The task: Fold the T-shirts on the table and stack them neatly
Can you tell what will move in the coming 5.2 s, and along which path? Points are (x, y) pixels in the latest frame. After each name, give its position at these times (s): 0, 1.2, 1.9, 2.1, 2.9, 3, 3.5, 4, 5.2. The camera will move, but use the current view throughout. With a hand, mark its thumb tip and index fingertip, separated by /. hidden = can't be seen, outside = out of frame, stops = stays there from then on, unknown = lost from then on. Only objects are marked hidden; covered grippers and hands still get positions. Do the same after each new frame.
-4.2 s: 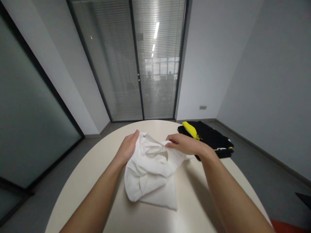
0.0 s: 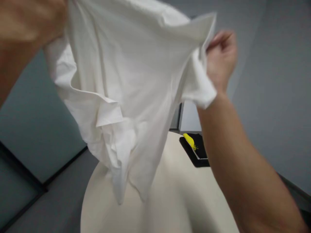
white T-shirt: (134, 87) (128, 150) (133, 165) (146, 167) stops
black T-shirt with yellow and white print: (195, 145) (195, 145) (198, 145) (200, 146) (166, 109) (161, 117) (138, 143) (135, 162) (146, 156)
white T-shirt: hidden hidden hidden hidden (200, 144) (200, 144) (200, 144) (197, 147) (144, 124)
right hand: (200, 57)/(202, 56) (176, 101)/(173, 104) (210, 144)/(209, 144) (211, 136)/(213, 137) (182, 55)/(185, 61) (175, 53)/(178, 58) (175, 87)/(176, 90) (190, 135)/(192, 136) (174, 73)/(170, 78)

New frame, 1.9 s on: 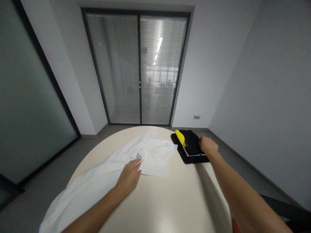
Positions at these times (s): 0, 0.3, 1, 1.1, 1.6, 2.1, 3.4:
white T-shirt: (112, 172) (127, 175) stops
black T-shirt with yellow and white print: (190, 142) (191, 143) (156, 101) (151, 111) (124, 141) (124, 160) (134, 155)
white T-shirt: hidden hidden (193, 143) (193, 143) (193, 143) (188, 144) (133, 120)
left hand: (138, 170)/(143, 163) (147, 168)/(152, 157) (154, 141)/(136, 122) (146, 139)/(134, 124) (91, 167)/(95, 154) (99, 181)/(103, 167) (96, 162)/(85, 146)
right hand: (201, 141)/(200, 141) (203, 134)/(204, 134) (180, 27)/(184, 38) (171, 21)/(175, 32) (169, 78)/(171, 82) (182, 132)/(184, 133) (168, 56)/(164, 64)

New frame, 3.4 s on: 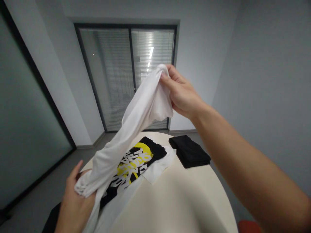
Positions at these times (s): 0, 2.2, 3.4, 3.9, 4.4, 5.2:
white T-shirt: (131, 191) (131, 191) (131, 191) (131, 191) (131, 191) (105, 198)
plain black T-shirt: (190, 150) (119, 175) (87, 200) (87, 200) (87, 200) (112, 166)
black T-shirt with pink lettering: (193, 164) (184, 152) hidden (162, 178) (109, 153) (107, 161)
left hand: (92, 177)/(79, 160) (94, 190)/(91, 174) unknown
right hand: (157, 69)/(154, 76) (182, 140)/(183, 140) unknown

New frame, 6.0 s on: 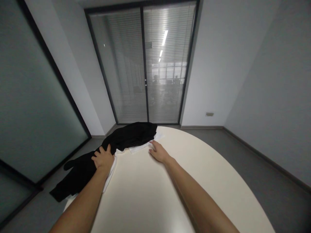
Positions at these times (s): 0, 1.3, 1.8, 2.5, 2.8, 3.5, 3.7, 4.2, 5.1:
white T-shirt: (112, 170) (106, 178) stops
black T-shirt with pink lettering: (107, 144) (100, 158) (100, 158) (100, 158) (100, 158) (100, 158) (100, 158) (99, 163) (102, 166)
left hand: (113, 153)/(109, 146) (155, 163)/(154, 154) unknown
right hand: (150, 150)/(150, 141) (169, 162)/(170, 153) stops

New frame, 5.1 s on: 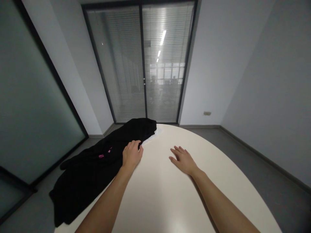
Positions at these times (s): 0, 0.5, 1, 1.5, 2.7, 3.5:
black T-shirt with pink lettering: (102, 162) (102, 161) (104, 160) (114, 158) (124, 160) (129, 164)
left hand: (140, 146)/(140, 141) (128, 142)/(127, 137) (139, 145)/(137, 137) (157, 161)/(161, 161) (150, 177)/(150, 174) (145, 212)/(148, 205)
right hand: (171, 157)/(171, 149) (170, 157)/(171, 150) (170, 157)/(171, 150) (170, 158)/(171, 150) (176, 154)/(172, 149) (175, 152)/(174, 147)

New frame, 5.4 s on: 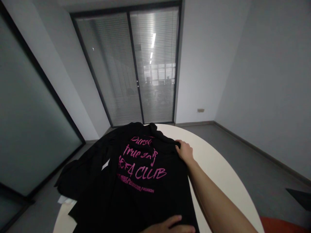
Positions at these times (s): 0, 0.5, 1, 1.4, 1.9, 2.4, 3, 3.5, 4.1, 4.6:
black T-shirt with pink lettering: (138, 173) (141, 175) (150, 182) (149, 176) (150, 172) (150, 173) (154, 180) (154, 180) (157, 180) (159, 180)
right hand: (177, 146)/(177, 141) (178, 145)/(177, 142) (179, 148)/(180, 143) (163, 141)/(164, 137) (181, 129)/(182, 131) (177, 136)/(181, 137) (189, 145)/(192, 144) (188, 142)/(192, 144) (190, 140)/(194, 141) (189, 140)/(194, 139)

